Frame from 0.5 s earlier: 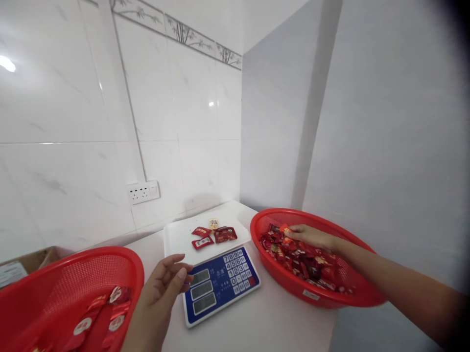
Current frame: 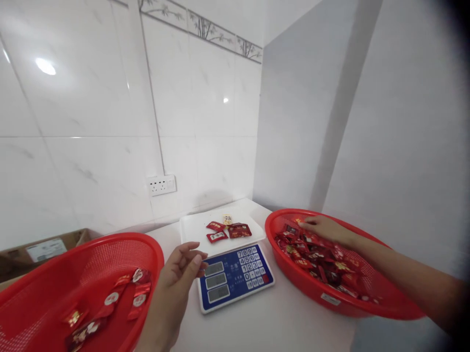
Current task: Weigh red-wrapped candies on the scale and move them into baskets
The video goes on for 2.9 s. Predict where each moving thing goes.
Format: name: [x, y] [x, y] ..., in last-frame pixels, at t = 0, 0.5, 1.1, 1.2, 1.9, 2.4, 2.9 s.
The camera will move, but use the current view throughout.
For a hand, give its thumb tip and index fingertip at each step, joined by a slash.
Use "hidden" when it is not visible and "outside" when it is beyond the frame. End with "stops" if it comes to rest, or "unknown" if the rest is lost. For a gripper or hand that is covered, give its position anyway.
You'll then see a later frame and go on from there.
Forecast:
red and gold wrapped candy: [265, 230] [227, 230] [222, 231] stops
red wrapped candy: hidden hidden hidden hidden [315, 241] [312, 238] [232, 235]
left hand: [203, 254]/[200, 246] [192, 252]/[191, 243] [169, 246]/[170, 239] [171, 246]/[171, 239] [175, 246]/[174, 239] stops

